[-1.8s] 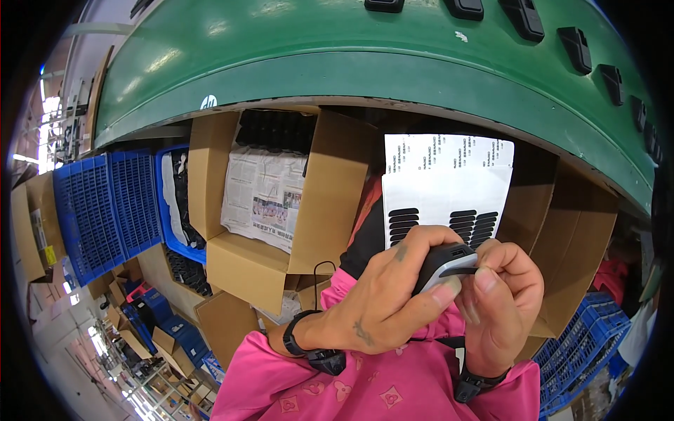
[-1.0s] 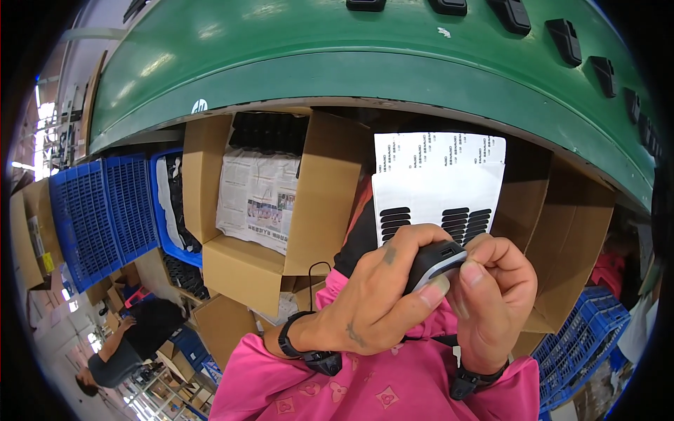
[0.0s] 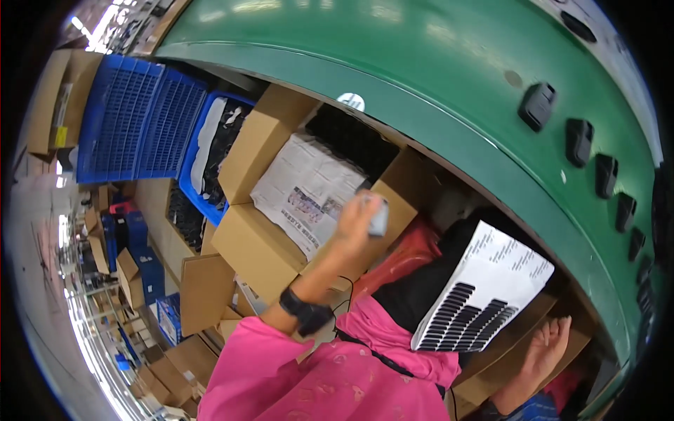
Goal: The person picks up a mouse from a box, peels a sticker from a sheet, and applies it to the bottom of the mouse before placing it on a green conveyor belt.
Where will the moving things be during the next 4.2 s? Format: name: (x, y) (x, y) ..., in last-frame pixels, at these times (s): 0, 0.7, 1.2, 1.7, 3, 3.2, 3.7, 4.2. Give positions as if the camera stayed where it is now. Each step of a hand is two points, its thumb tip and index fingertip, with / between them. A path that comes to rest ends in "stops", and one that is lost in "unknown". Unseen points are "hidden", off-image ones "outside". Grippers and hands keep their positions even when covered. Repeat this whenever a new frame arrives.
black mouse with gray base: (376, 217) (358, 186) stops
black mouse with gray base: (537, 106) (537, 106) (537, 106) (517, 77) (470, 281) (486, 281) (494, 292) (498, 302)
left hand: (376, 202)/(378, 202) (359, 190)/(354, 182) (409, 216)/(403, 196) (531, 103)/(533, 60) (474, 294)/(489, 260) (490, 293)/(509, 258) (495, 302)/(510, 267) (503, 313)/(510, 277)
right hand: (572, 319)/(564, 323) (600, 299)/(586, 304) (590, 296)/(578, 291) (495, 319)/(513, 309) (451, 382)/(453, 377) (508, 363)/(512, 359) (497, 308)/(514, 302) (537, 333)/(533, 336)

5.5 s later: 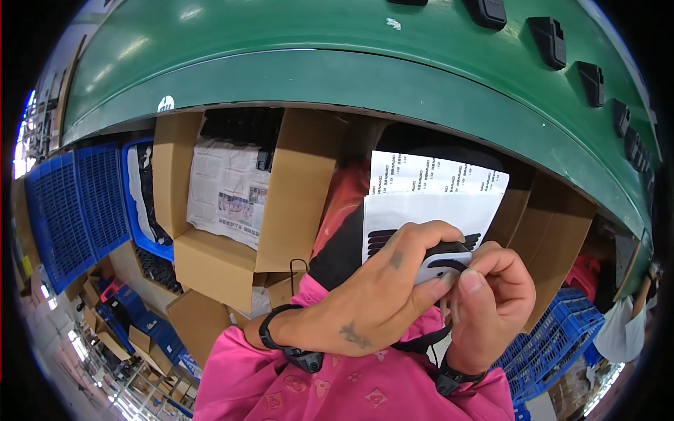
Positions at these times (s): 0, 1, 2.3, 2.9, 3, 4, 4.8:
black mouse with gray base: (442, 263) (422, 263) (410, 222) (414, 237) (417, 245) (427, 271) (424, 268)
black adhesive strip: (448, 264) (421, 251) (400, 252) hidden hidden hidden hidden
black adhesive strip: hidden hidden hidden (449, 266) (447, 264) (438, 270) (431, 266)
left hand: (444, 285)/(451, 231) (427, 276)/(424, 219) (363, 178)/(429, 173) (419, 251)/(427, 192) (420, 257)/(427, 196) (427, 288)/(441, 236) (414, 290)/(432, 234)
right hand: (469, 273)/(475, 269) (420, 286)/(429, 276) (424, 267)/(425, 252) (464, 277)/(466, 270) (465, 276)/(467, 266) (463, 279)/(462, 269) (457, 273)/(455, 263)

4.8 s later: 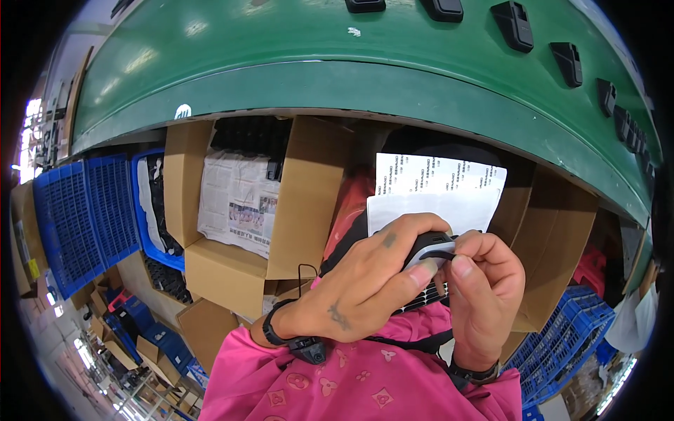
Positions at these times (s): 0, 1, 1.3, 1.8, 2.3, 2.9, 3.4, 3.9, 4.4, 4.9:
black mouse with gray base: (430, 254) (388, 245) (263, 171) (265, 172) (269, 173) (260, 169) stops
black mouse with gray base: (365, 4) (365, 4) (365, 4) (365, 4) (365, 4) (365, 4) outside (472, 233) (463, 222) (444, 247)
black adhesive strip: (437, 255) (391, 223) hidden hidden hidden hidden hidden hidden hidden hidden
left hand: (422, 276)/(436, 226) (379, 222)/(401, 198) (262, 172)/(261, 168) (268, 178)/(260, 174) (272, 180)/(265, 171) (307, 174)/(292, 174) outside (471, 260)/(488, 205) (465, 248)/(478, 182) (452, 262)/(458, 214)
right hand: (461, 260)/(459, 251) (486, 216)/(494, 232) (564, 232)/(562, 241) (535, 230)/(535, 249) (525, 227)/(526, 245) (512, 231)/(503, 239) (504, 238)/(498, 237) (477, 251)/(493, 230) (494, 234)/(496, 227) (502, 263)/(501, 263)

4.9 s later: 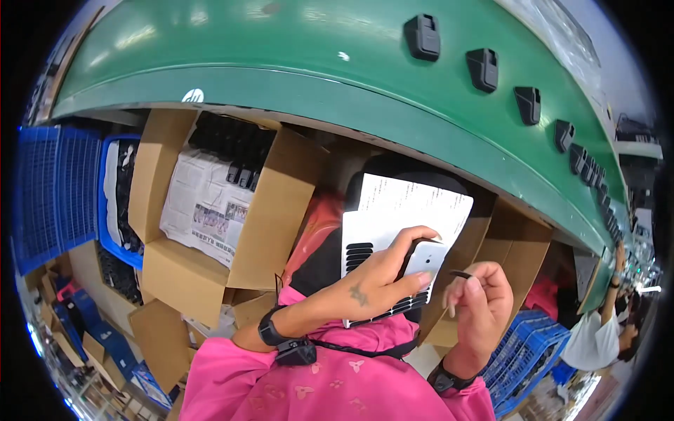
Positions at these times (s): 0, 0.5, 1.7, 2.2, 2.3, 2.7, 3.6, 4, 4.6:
black mouse with gray base: (423, 263) (438, 276) (432, 277) (424, 277) (422, 278) (414, 313) (321, 271) (363, 283) (410, 289)
black adhesive strip: (461, 275) (445, 273) (436, 274) (427, 262) (426, 262) (391, 274) (321, 295) hidden hidden
left hand: (429, 277)/(434, 236) (439, 290)/(442, 247) (431, 291)/(436, 251) (428, 283)/(428, 248) (424, 285)/(426, 247) (405, 334)/(407, 285) (321, 281)/(330, 245) (366, 290)/(367, 251) (411, 300)/(413, 262)
right hand: (473, 278)/(471, 279) (465, 278)/(462, 279) (452, 275)/(454, 272) (462, 266)/(459, 271) (465, 274)/(456, 282) (421, 319)/(431, 295) (362, 260)/(368, 256) (433, 295)/(433, 296) (441, 289)/(439, 291)

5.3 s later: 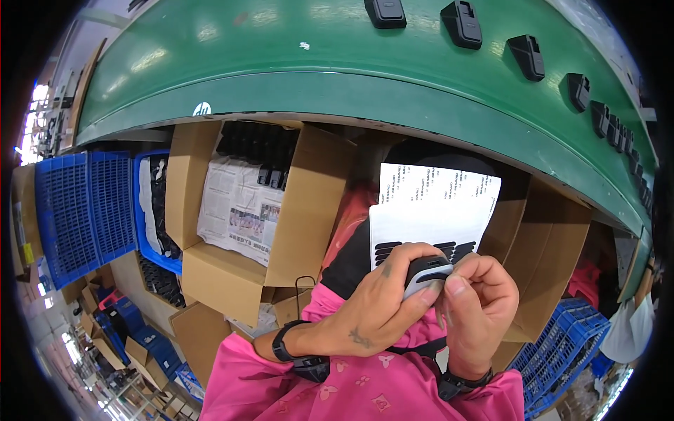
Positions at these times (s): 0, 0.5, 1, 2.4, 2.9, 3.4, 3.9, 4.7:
black mouse with gray base: (427, 278) (426, 276) (352, 247) hidden hidden (262, 174) stops
black mouse with gray base: (385, 12) (385, 12) (385, 12) (379, 1) (377, 160) (413, 250) (442, 276) (442, 279)
black adhesive strip: (432, 277) (428, 276) (384, 238) hidden hidden hidden hidden hidden
black adhesive strip: hidden hidden hidden hidden hidden (441, 251) (456, 276) (448, 274)
left hand: (432, 290)/(432, 251) (430, 292)/(429, 251) (381, 252)/(395, 233) (405, 18)/outside (386, 194)/(395, 120) (418, 266)/(425, 213) (445, 294)/(454, 246) (445, 295)/(453, 245)
right hand: (457, 277)/(457, 276) (448, 273)/(459, 274) (511, 231)/(510, 238) (459, 245)/(463, 239) (431, 267)/(442, 246) (452, 258)/(459, 257) (480, 277)/(478, 278) (473, 275)/(472, 275)

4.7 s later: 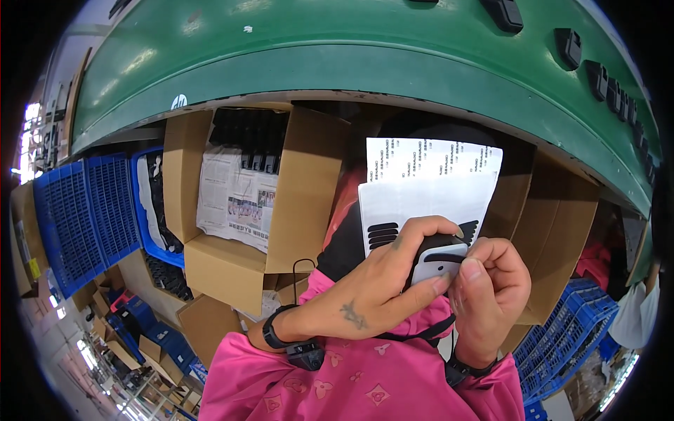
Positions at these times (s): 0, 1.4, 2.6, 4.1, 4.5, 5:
black mouse with gray base: (438, 263) (423, 250) (351, 216) (412, 262) stops
black adhesive strip: (443, 258) (416, 233) hidden hidden hidden hidden
left hand: (441, 281)/(449, 225) (432, 254)/(432, 208) (348, 228)/(367, 196) (418, 276)/(417, 229) stops
right hand: (472, 259)/(471, 259) (433, 270)/(433, 269) (404, 245)/(405, 221) (458, 266)/(457, 257) (459, 261)/(456, 259) (457, 268)/(456, 259)

